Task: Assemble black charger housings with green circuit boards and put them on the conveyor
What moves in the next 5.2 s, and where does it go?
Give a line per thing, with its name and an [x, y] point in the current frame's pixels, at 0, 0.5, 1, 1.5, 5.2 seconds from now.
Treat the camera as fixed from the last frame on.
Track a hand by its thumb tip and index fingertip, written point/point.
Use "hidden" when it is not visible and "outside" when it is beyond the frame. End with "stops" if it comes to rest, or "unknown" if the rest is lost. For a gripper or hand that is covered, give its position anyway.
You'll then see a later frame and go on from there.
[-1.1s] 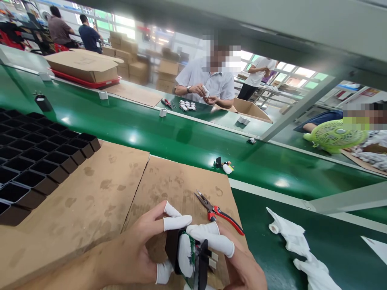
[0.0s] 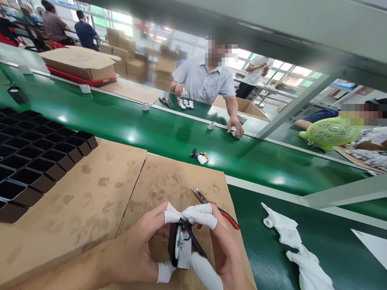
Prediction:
right hand: [185, 248]/[190, 211] [186, 247]/[189, 215] [171, 269]/[185, 214] [183, 241]/[182, 215] unknown

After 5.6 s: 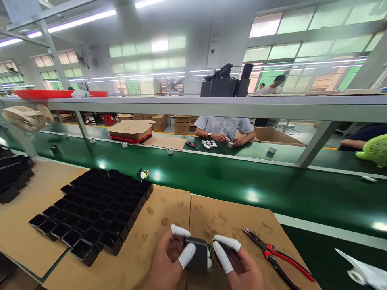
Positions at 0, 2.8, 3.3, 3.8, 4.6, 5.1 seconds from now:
black charger housing: [196, 255] hidden [262, 226] [263, 225] [259, 223] [255, 224]
green circuit board with wired black plug cover: [210, 256] hidden hidden [309, 229] [290, 231] [290, 226]

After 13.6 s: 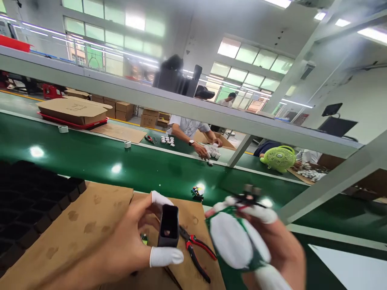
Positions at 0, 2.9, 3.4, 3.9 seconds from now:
black charger housing: [169, 226] [131, 279] stops
left hand: [182, 260]/[169, 217] outside/[149, 252] outside/[151, 252] outside/[150, 258]

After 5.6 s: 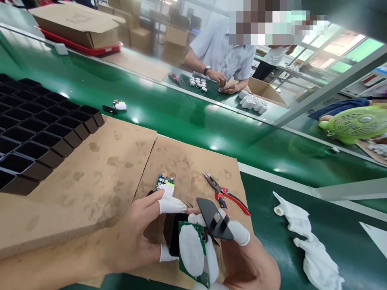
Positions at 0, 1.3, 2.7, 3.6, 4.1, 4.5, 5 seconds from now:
black charger housing: [172, 234] [168, 230] [167, 227] [166, 227] [170, 230] [174, 232] [169, 234]
green circuit board with wired black plug cover: [197, 248] hidden [185, 228] [182, 229] [186, 230] [187, 235] [188, 242]
left hand: [186, 252]/[192, 214] [181, 244]/[189, 214] [181, 244]/[185, 208] [160, 234]/[183, 209] unknown

